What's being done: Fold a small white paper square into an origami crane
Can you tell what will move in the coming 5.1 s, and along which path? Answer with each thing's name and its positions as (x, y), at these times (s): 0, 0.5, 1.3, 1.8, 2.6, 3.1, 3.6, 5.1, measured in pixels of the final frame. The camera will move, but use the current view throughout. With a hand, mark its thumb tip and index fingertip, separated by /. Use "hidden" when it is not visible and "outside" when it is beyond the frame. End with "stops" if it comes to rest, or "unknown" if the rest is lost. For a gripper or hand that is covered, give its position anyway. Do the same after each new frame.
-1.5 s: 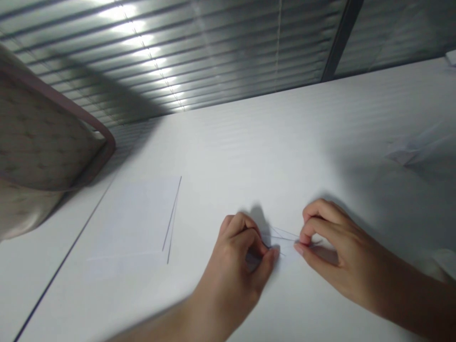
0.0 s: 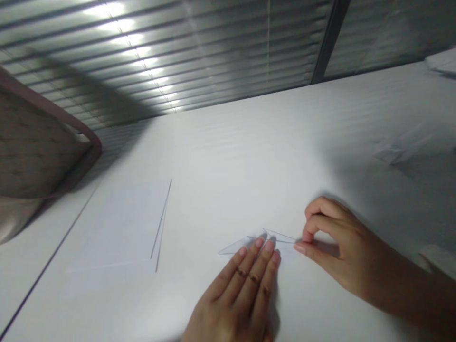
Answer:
left hand: (270, 306)/(281, 263) (272, 307)/(283, 264) (273, 309)/(283, 265) (268, 300)/(283, 261) (273, 302)/(282, 264) (279, 312)/(286, 266) (284, 314)/(284, 264) (283, 314)/(284, 264)
right hand: (303, 241)/(309, 249) (310, 236)/(317, 245) (309, 230)/(311, 238) (319, 242)/(318, 252) (319, 240)/(322, 250) (315, 244)/(319, 251) (317, 237)/(326, 239) (312, 236)/(317, 242)

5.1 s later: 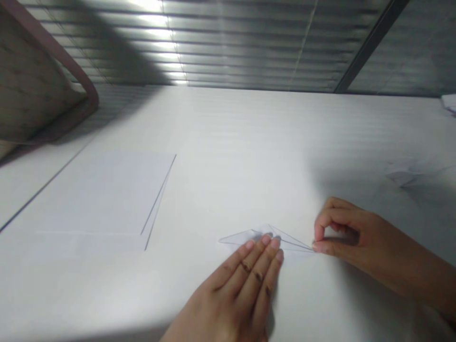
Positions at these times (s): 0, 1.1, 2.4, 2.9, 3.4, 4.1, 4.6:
left hand: (278, 315)/(285, 263) (279, 313)/(287, 264) (265, 293)/(282, 265) (261, 285)/(277, 259) (264, 298)/(279, 260) (267, 300)/(272, 266) (249, 287)/(265, 262)
right hand: (316, 240)/(320, 247) (317, 242)/(322, 247) (338, 284)/(311, 261) (334, 278)/(308, 269) (311, 279)/(278, 250) (308, 275)/(278, 250) (305, 282)/(279, 249)

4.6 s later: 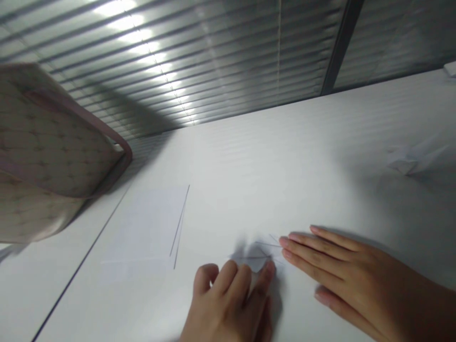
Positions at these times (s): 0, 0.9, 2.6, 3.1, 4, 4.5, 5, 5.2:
partly folded white paper crane: (269, 249) (273, 254) (267, 253) (267, 256) (285, 250) (282, 255) (285, 261) (288, 265)
left hand: (261, 293)/(274, 269) (259, 259)/(263, 268) (303, 337)/(283, 277) unknown
right hand: (318, 287)/(284, 256) (316, 282)/(285, 257) (320, 283)/(286, 256) (317, 287)/(284, 260) (334, 291)/(303, 255) (326, 250)/(308, 236) (325, 258)/(313, 255) (323, 259)/(318, 263)

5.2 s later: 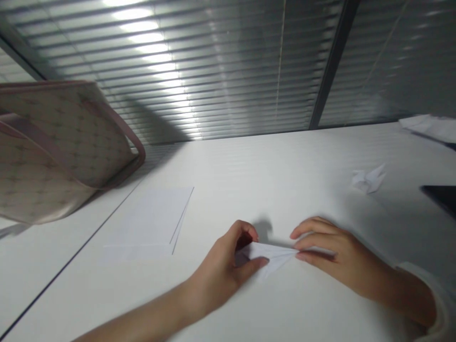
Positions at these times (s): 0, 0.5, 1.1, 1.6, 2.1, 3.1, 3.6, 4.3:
partly folded white paper crane: (271, 256) (276, 291) (276, 304) (278, 308) (277, 314) (278, 316) (280, 321) (280, 321)
left hand: (264, 261)/(257, 243) (292, 281)/(285, 285) (292, 269)/(294, 304) (293, 271)/(294, 309) (294, 282)/(289, 316) (298, 282)/(296, 310) (299, 287)/(296, 316) (296, 286)/(287, 318)
right hand: (300, 253)/(295, 256) (289, 255)/(295, 267) (291, 258)/(307, 278) (292, 256)/(304, 276) (291, 260)/(289, 274) (291, 252)/(297, 277) (290, 256)/(296, 274) (288, 258)/(290, 273)

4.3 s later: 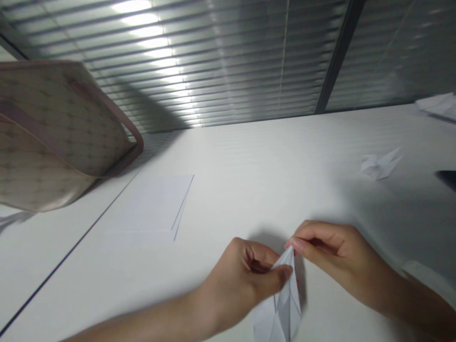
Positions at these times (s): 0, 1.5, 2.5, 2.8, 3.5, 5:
partly folded white paper crane: (281, 305) (292, 306) (295, 311) stops
left hand: (298, 272)/(289, 302) (295, 249)/(292, 295) (296, 250)/(300, 287) (298, 250)/(299, 299) (299, 252)/(299, 299) (295, 260)/(281, 300)
right hand: (290, 244)/(292, 259) (291, 251)/(294, 266) (291, 256)/(300, 272) stops

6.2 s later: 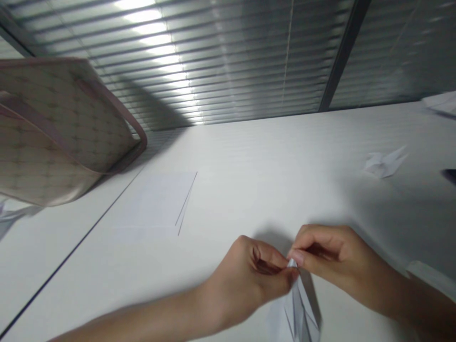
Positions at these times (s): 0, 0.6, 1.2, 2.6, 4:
left hand: (302, 277)/(274, 292) (302, 275)/(272, 290) (302, 272)/(266, 287) (296, 244)/(292, 281) (294, 245)/(292, 281)
right hand: (291, 257)/(292, 267) (292, 255)/(297, 267) (293, 256)/(296, 267) (292, 246)/(298, 257) (291, 246)/(299, 261)

